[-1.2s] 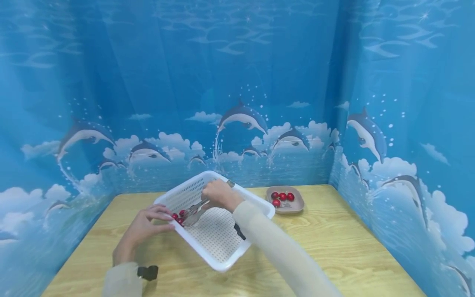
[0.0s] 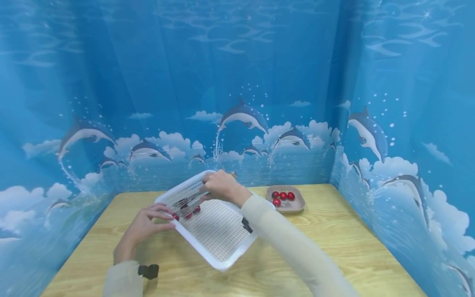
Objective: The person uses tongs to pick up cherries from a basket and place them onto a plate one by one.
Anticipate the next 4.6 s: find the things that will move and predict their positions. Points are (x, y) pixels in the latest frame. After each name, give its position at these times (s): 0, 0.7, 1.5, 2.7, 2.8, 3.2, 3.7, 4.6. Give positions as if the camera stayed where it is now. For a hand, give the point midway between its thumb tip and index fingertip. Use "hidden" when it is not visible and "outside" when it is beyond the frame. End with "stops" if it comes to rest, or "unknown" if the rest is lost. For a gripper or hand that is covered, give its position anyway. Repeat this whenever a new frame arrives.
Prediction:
metal tongs: (197, 197) (215, 186) (241, 180) (275, 180) (278, 180) (287, 182) (295, 187) (299, 196)
dark red cherry: (184, 207) (197, 194) (220, 186) (253, 183) (256, 183) (267, 184) (276, 190) (281, 198)
right hand: (200, 197) (220, 186) (244, 182) (276, 182) (279, 182) (290, 184) (297, 189) (305, 197)

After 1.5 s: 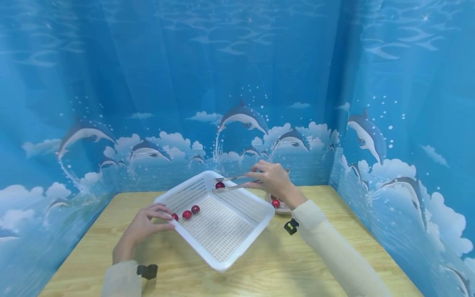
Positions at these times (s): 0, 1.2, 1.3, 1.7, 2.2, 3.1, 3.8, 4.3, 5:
metal tongs: (240, 181) (275, 180) (278, 181) (286, 183) (295, 188) (298, 197) (303, 200) (297, 190) (273, 183)
dark red cherry: (220, 186) (253, 184) (256, 184) (266, 185) (275, 191) (281, 199) (284, 203) stops
right hand: (244, 183) (276, 183) (279, 183) (290, 185) (296, 190) (304, 198) (305, 200) (298, 192) (275, 185)

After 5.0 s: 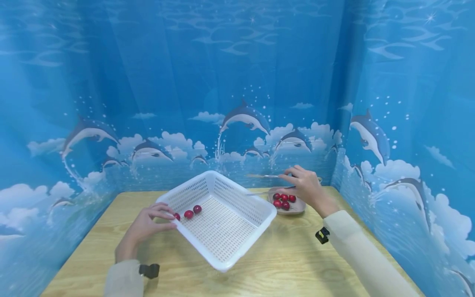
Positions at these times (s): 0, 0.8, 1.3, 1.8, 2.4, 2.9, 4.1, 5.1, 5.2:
metal tongs: (275, 183) (251, 188) (239, 190) (226, 190) (215, 193) (210, 196) (208, 200) (220, 189) (224, 189)
dark red cherry: (197, 210) (197, 210) (197, 210) (197, 210) (197, 210) (197, 210) (196, 209) (199, 194) (202, 195)
right hand: (277, 185) (253, 189) (239, 190) (228, 190) (216, 192) (212, 195) (213, 198) (226, 188) (229, 189)

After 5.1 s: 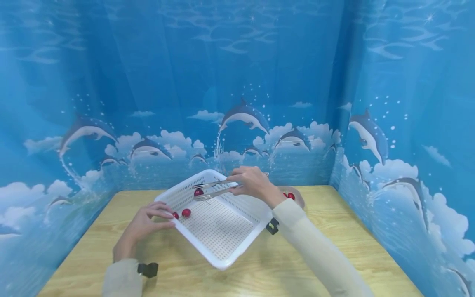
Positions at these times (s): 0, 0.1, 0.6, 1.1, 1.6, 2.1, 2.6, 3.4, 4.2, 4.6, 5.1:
metal tongs: (219, 188) (223, 189) (235, 191) (250, 198) (253, 201) (255, 204) (258, 203) (273, 196) (292, 192) (299, 192) (304, 193)
dark red cherry: (198, 193) (202, 194) (213, 195) (225, 201) (228, 203) (229, 204) (232, 203) (246, 195) (267, 189) (274, 188) (280, 189)
right hand: (225, 187) (229, 188) (242, 192) (254, 198) (258, 203) (260, 206) (262, 205) (276, 198) (297, 194) (303, 194) (309, 195)

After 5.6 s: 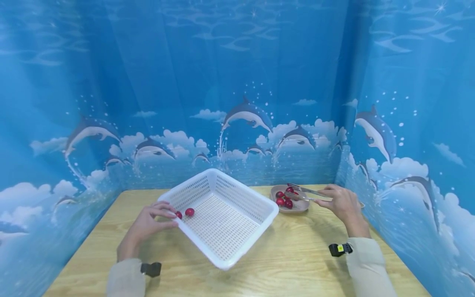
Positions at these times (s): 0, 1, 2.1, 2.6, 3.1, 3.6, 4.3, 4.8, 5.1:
metal tongs: (312, 195) (317, 201) (306, 192) (297, 192) (293, 194) (287, 195) (280, 197) (274, 200) (271, 203)
right hand: (317, 197) (319, 202) (307, 195) (300, 195) (296, 197) (290, 199) (281, 202) (277, 204) (275, 205)

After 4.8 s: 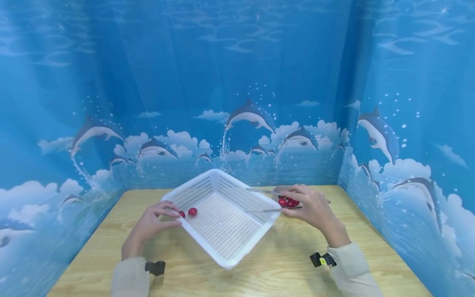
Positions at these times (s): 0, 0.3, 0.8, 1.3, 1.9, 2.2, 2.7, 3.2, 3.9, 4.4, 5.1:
metal tongs: (277, 200) (273, 203) (270, 204) (257, 200) (237, 194) (230, 192) (219, 194) (209, 197) (206, 201) (210, 200) (211, 194)
right hand: (280, 204) (277, 205) (273, 207) (257, 202) (236, 195) (229, 192) (219, 194) (210, 197) (206, 201) (211, 200) (213, 194)

